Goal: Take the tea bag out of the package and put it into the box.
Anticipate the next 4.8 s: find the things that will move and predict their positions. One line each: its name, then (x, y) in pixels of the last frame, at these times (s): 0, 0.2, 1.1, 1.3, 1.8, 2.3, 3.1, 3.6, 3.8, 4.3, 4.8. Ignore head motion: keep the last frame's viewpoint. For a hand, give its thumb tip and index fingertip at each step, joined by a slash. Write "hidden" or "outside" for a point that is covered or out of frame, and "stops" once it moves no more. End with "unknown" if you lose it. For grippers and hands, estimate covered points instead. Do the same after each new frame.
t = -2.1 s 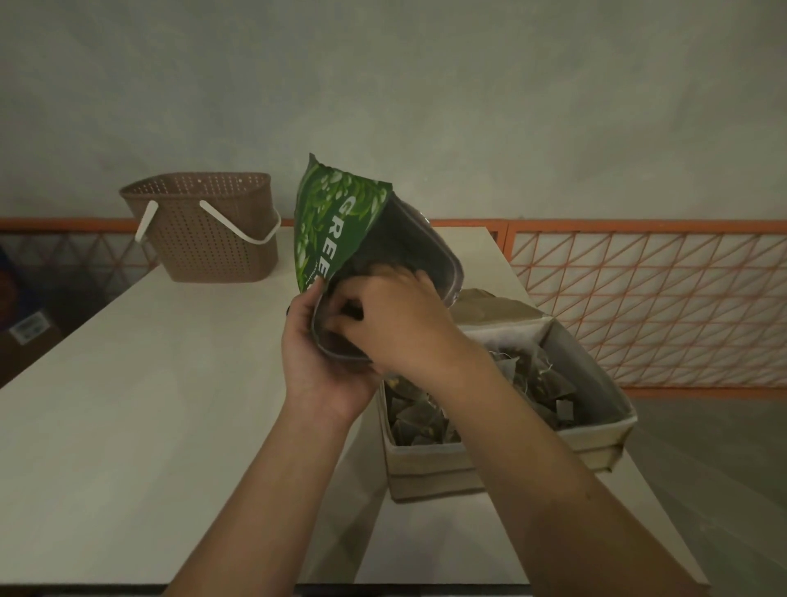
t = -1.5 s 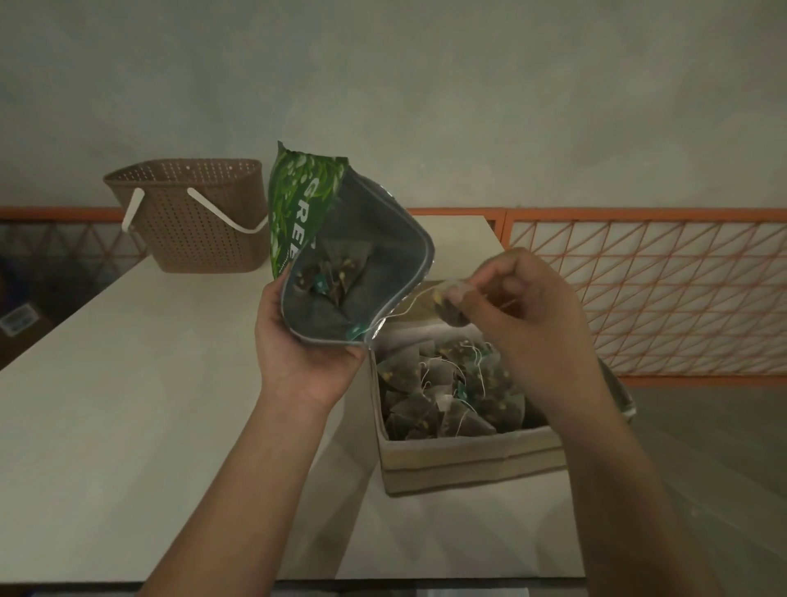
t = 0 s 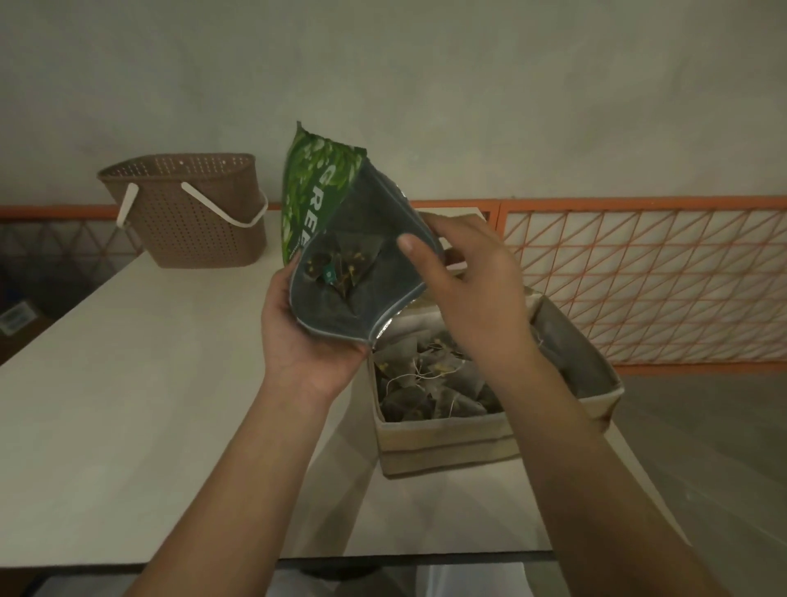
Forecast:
green tea pouch: (354, 240) (325, 203) (380, 218) (389, 216) (395, 214) (385, 212) (376, 216) (366, 217) (365, 215) (351, 196) (353, 191)
pyramid tea bag: hidden hidden (388, 271) (496, 233) (514, 318) hidden hidden hidden hidden hidden hidden
pyramid tea bag: hidden hidden hidden hidden hidden (382, 264) (445, 245) (416, 381) (413, 400) stops
left hand: (320, 252)/(370, 236) (296, 215)/(362, 202) (341, 241)/(392, 227) (353, 232)/(389, 217) (361, 230)/(395, 216) (352, 237)/(394, 229) (344, 235)/(384, 226) (333, 234)/(374, 218) (330, 232)/(370, 219) (328, 244)/(344, 236) (326, 252)/(358, 232)
right hand: (409, 234)/(409, 214) (403, 192)/(396, 172) (407, 274)/(412, 269) (511, 240)/(512, 242) (513, 300)/(512, 299) (410, 265)/(404, 254) (474, 239)/(470, 231) (422, 367)/(416, 361) (437, 310)/(430, 305) (355, 244)/(336, 242) (330, 262)/(336, 241)

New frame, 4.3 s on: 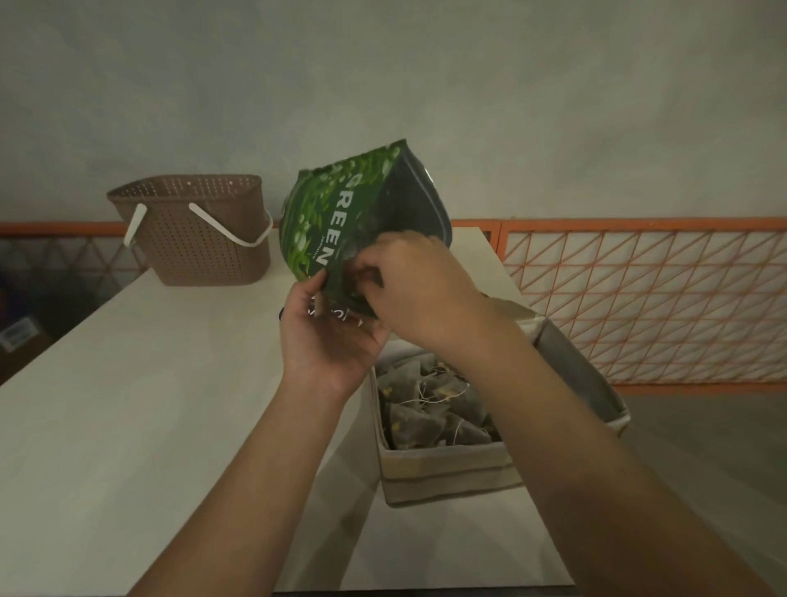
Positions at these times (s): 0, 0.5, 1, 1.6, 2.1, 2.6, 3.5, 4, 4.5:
green tea pouch: (357, 222) (358, 216) (374, 237) (378, 233) (373, 237) (373, 250) (373, 236) (377, 237) (375, 225)
pyramid tea bag: hidden hidden (453, 269) (451, 372) hidden hidden hidden hidden hidden
pyramid tea bag: hidden hidden hidden hidden hidden (370, 303) (480, 306) (517, 360) hidden
left hand: (333, 269)/(349, 260) (331, 276)/(362, 256) (336, 279)/(364, 257) (340, 277)/(367, 253) (315, 246)/(391, 244) (346, 270)/(389, 268) (341, 264)/(379, 251) (347, 266)/(389, 253) (343, 273)/(388, 262)
right hand: (360, 269)/(341, 267) (335, 285)/(340, 264) (462, 276)/(470, 274) (483, 275)/(472, 263) (450, 252)/(439, 214) (398, 304)/(416, 276) (501, 300)/(502, 305) (488, 353)/(486, 348) (394, 316)/(373, 306)

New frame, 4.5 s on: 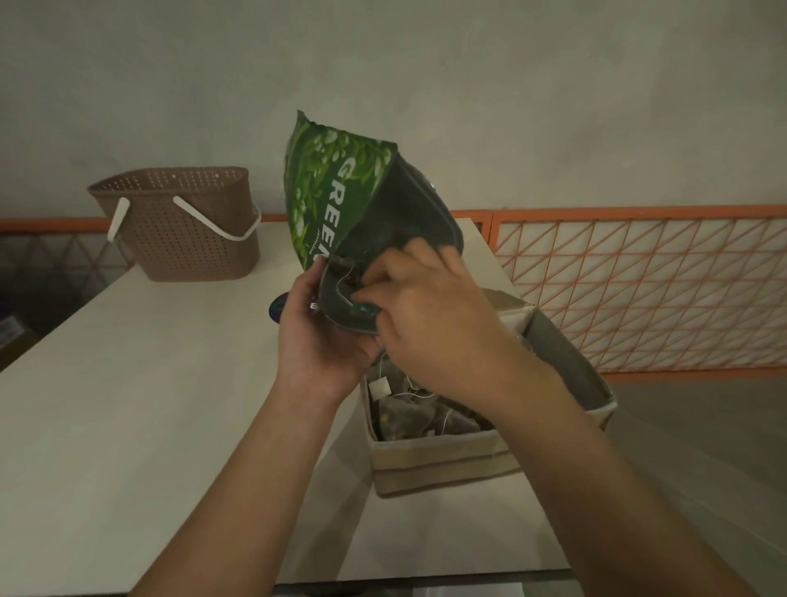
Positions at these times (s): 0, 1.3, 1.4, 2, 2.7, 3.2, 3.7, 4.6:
green tea pouch: (360, 215) (363, 228) (367, 226) (408, 218) (395, 222) (387, 215) (388, 218) (414, 236)
pyramid tea bag: hidden (470, 317) (527, 353) (542, 369) hidden hidden hidden hidden
left hand: (329, 265)/(375, 253) (333, 257)/(363, 244) (339, 256)/(370, 245) (379, 253)/(403, 239) (363, 248)/(402, 240) (354, 254)/(395, 251) (352, 254)/(391, 245) (374, 259)/(405, 247)
right hand: (380, 307)/(360, 297) (502, 183)/(501, 189) (514, 223)/(517, 228) (556, 323)/(548, 317) (479, 279)/(464, 256) (362, 249)/(352, 246) (379, 287)/(377, 286) (550, 363)/(547, 353)

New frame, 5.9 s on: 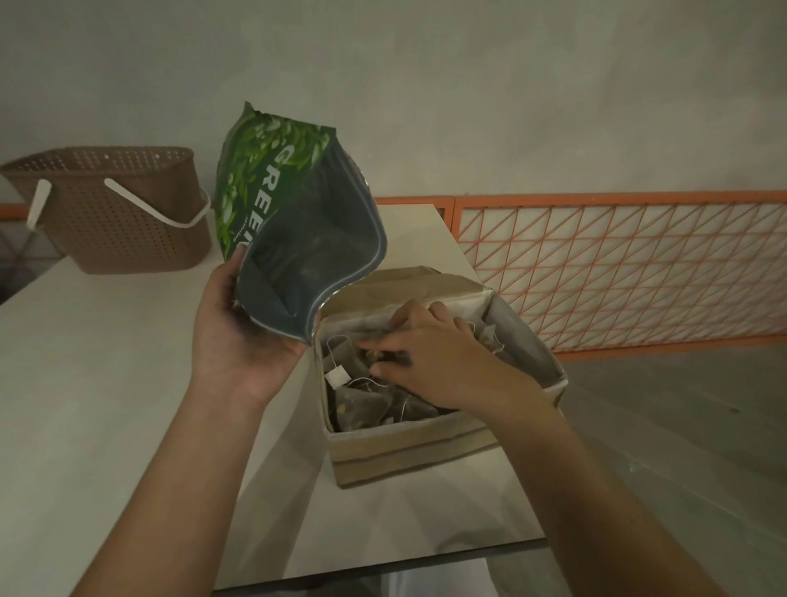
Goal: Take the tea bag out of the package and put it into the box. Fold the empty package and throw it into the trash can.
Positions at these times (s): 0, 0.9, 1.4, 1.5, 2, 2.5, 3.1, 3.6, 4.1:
green tea pouch: (299, 219) (293, 222) (288, 221) (286, 226) (245, 255) (164, 235) (79, 301) (99, 329) (85, 320)
left hand: (254, 247)/(292, 232) (247, 249)/(284, 230) (245, 247)/(280, 230) (246, 248)/(278, 239) (168, 283)/(201, 278) (83, 248)/(92, 243) outside outside outside/(12, 372)
right hand: (368, 358)/(352, 334) (437, 339)/(428, 327) (408, 316)/(402, 291) (390, 266)/(400, 198) (329, 180)/(317, 181) (273, 140)/(279, 136) (168, 228)/(156, 255) (229, 286)/(219, 297) (195, 329)/(192, 346)

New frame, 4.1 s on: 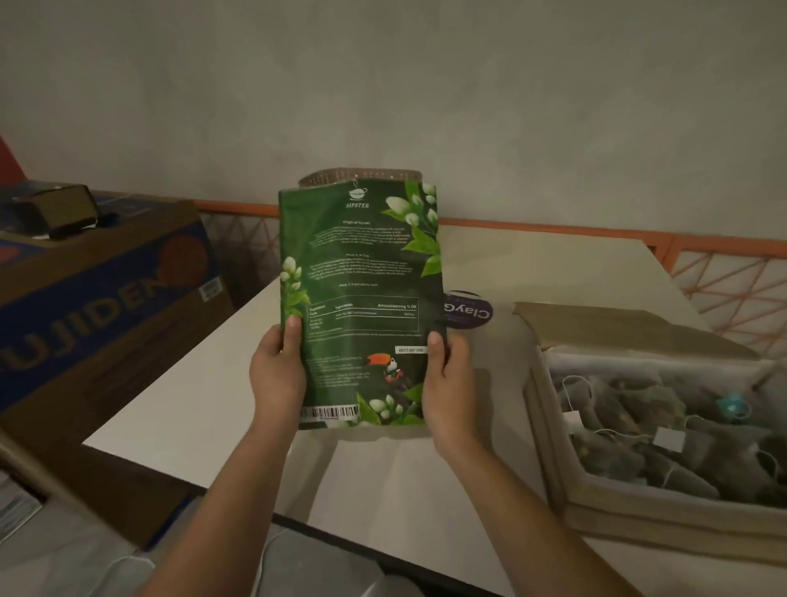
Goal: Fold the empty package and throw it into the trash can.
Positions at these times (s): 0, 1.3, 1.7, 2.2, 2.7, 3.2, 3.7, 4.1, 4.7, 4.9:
green tea pouch: (362, 305) (360, 295) (364, 297) (363, 339) (362, 361) (359, 364) (403, 346) (381, 368) (371, 327) (365, 317)
left hand: (289, 313)/(310, 333) (302, 340)/(294, 357) (301, 333)/(301, 336) (292, 354)/(301, 349) (275, 355)/(291, 345) (299, 350)/(282, 331) (364, 364)/(329, 334) (362, 361)/(361, 359) (340, 322)/(349, 299) (329, 299)/(344, 288)
right hand: (438, 331)/(428, 345) (392, 377)/(412, 339) (398, 378)/(410, 344) (424, 346)/(420, 329) (444, 350)/(431, 336) (455, 325)/(422, 329) (423, 347)/(427, 334) (404, 360)/(406, 342) (408, 330)/(397, 317) (410, 297)/(394, 305)

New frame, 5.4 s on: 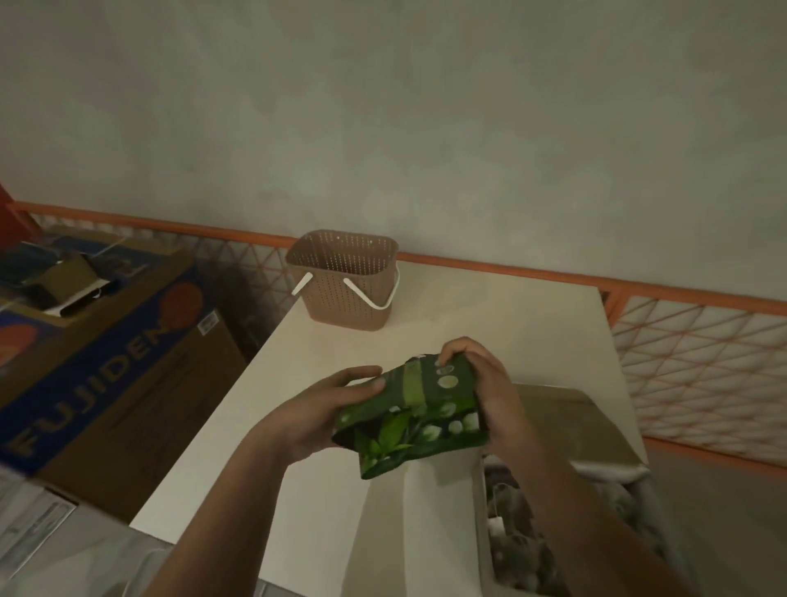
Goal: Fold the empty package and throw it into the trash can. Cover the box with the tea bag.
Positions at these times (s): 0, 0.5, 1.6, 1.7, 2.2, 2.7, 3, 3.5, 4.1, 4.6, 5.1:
green tea pouch: (412, 412) (462, 345) (768, 391) outside outside (742, 551) (693, 561) (651, 574) (663, 591) (663, 591) hidden
left hand: (388, 387)/(386, 380) (445, 356)/(412, 346) (722, 356)/(710, 362) (767, 371)/(745, 382) outside (717, 545)/(700, 532) (660, 535)/(660, 527) (643, 541)/(639, 532) (763, 481)/(735, 477) (669, 459)/(665, 449) (507, 441)/(494, 428)
right hand: (460, 364)/(441, 366) (472, 347)/(475, 333) outside outside outside (786, 575)/(777, 560) (708, 571)/(712, 566) (660, 585)/(659, 571) outside (719, 478)/(694, 467) (640, 474)/(629, 488)

